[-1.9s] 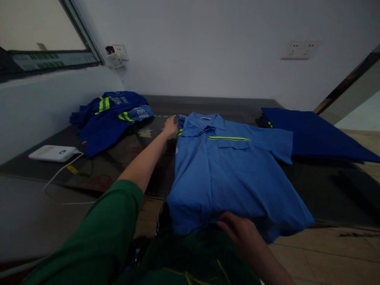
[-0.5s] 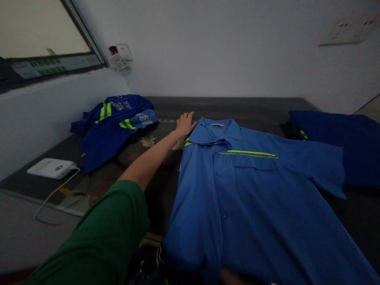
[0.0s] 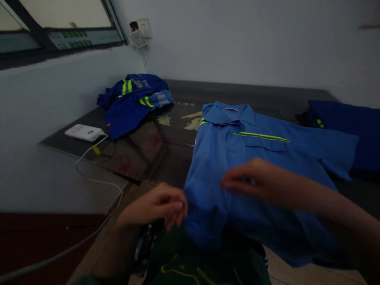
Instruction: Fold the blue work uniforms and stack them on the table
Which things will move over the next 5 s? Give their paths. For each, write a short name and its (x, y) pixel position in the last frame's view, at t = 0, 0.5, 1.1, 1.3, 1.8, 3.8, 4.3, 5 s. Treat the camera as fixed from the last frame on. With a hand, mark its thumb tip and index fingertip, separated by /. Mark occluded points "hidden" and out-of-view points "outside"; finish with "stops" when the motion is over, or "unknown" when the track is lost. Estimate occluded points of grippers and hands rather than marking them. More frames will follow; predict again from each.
light blue short-sleeved work shirt: (249, 158) (247, 173) (241, 172) (243, 171) (246, 178) (249, 172) (247, 177) (251, 168)
left hand: (188, 204)/(187, 215) (187, 211)/(193, 207) (182, 219)/(179, 213) (181, 207)/(183, 198) (182, 213)/(178, 200) unknown
right hand: (223, 183)/(224, 192) (198, 125)/(201, 121) (195, 119)/(200, 122) (210, 131)/(217, 142) (222, 168)/(226, 167) (209, 222)/(208, 223) (209, 245)/(209, 242) (239, 187)/(239, 195)

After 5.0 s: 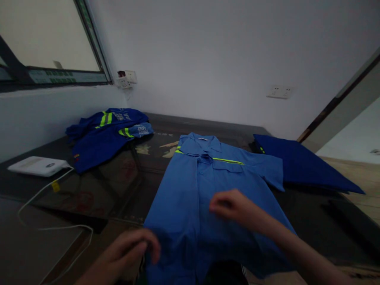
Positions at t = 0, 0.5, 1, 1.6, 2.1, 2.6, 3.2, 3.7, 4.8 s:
light blue short-sleeved work shirt: (217, 190) (211, 183) (215, 176) (207, 178) (205, 177) (209, 181) (210, 184) (209, 178) (208, 181)
left hand: (149, 240)/(159, 253) (199, 218)/(205, 193) (182, 193)/(183, 177) (181, 198)/(184, 180) (181, 196)/(185, 180) (179, 208)/(189, 191) (189, 152)/(188, 146) (192, 153)/(198, 152) (194, 162)/(196, 159)
right hand: (210, 209)/(211, 217) (192, 144)/(187, 141) (203, 134)/(201, 132) (179, 135)/(182, 135) (179, 139)/(179, 133) (178, 134)/(178, 130) (208, 163)/(204, 155) (208, 158)/(206, 157) (197, 161)/(196, 160)

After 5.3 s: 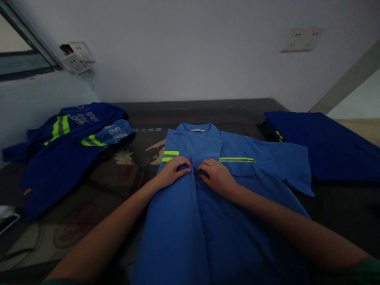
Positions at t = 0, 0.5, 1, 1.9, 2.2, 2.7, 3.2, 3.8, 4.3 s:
light blue short-sleeved work shirt: (211, 202) (212, 202) (212, 200) (213, 193) (212, 194) (214, 193) (213, 197) (214, 199) (215, 202)
left hand: (191, 169)/(191, 169) (192, 170)/(192, 169) (193, 169)/(193, 168) (199, 174)/(202, 159) (191, 154)/(191, 143) (185, 139)/(181, 131) (185, 140)/(182, 131) (184, 138)/(183, 129) (193, 152)/(192, 143)
right hand: (200, 175)/(197, 172) (203, 176)/(198, 173) (201, 179)/(199, 178) (206, 157)/(204, 149) (208, 153)/(208, 144) (209, 155)/(208, 147) (187, 170)/(185, 165) (191, 171)/(192, 167) (202, 181)/(193, 178)

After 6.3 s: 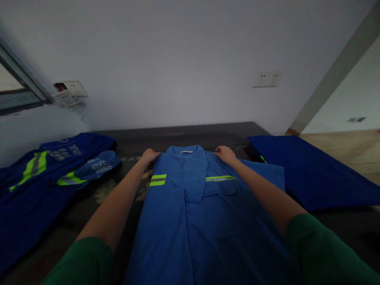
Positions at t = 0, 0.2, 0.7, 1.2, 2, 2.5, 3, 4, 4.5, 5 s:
light blue short-sleeved work shirt: (202, 210) (202, 213) (198, 210) (201, 216) (198, 213) (217, 241) outside (185, 284) outside outside
right hand: (216, 153)/(216, 152) (214, 155)/(214, 153) (209, 147)/(209, 145) (203, 175)/(201, 166) outside outside unknown

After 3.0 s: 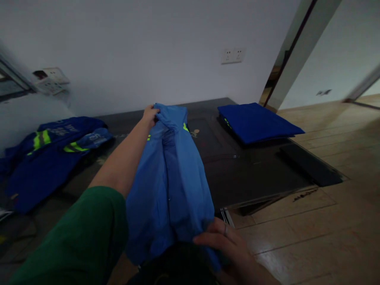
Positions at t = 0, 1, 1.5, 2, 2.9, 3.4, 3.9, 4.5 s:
light blue short-sleeved work shirt: (170, 178) (163, 180) (160, 180) (161, 181) (162, 175) (162, 177) (160, 175) (165, 168)
left hand: (163, 109)/(161, 107) (156, 249)/(159, 230) (131, 256)/(147, 235) (128, 273)/(146, 247) (155, 227)/(161, 205) (152, 201)/(159, 186) (162, 203)/(166, 180) (157, 146)/(163, 137)
right hand: (207, 252)/(194, 240) (209, 225)/(209, 225) (197, 233)/(196, 225) (200, 230)/(199, 222) (168, 254)/(157, 253) (164, 248)/(168, 244) (162, 250)/(162, 250) (167, 143)/(161, 146)

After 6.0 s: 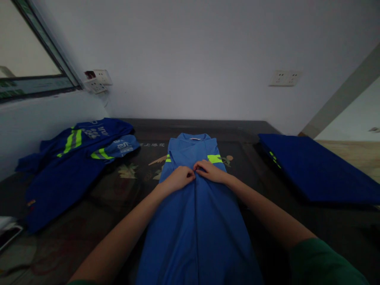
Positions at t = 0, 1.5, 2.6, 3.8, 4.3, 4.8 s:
light blue short-sleeved work shirt: (196, 202) (196, 193) (197, 194) (196, 195) stops
left hand: (193, 177)/(195, 181) (198, 173)/(204, 171) (200, 177)/(206, 172) (194, 172)/(195, 171) stops
right hand: (197, 171)/(194, 172) (211, 140)/(211, 140) (215, 142)/(214, 140) (201, 177)/(197, 168) (199, 191)/(195, 175) (198, 197)/(193, 182)

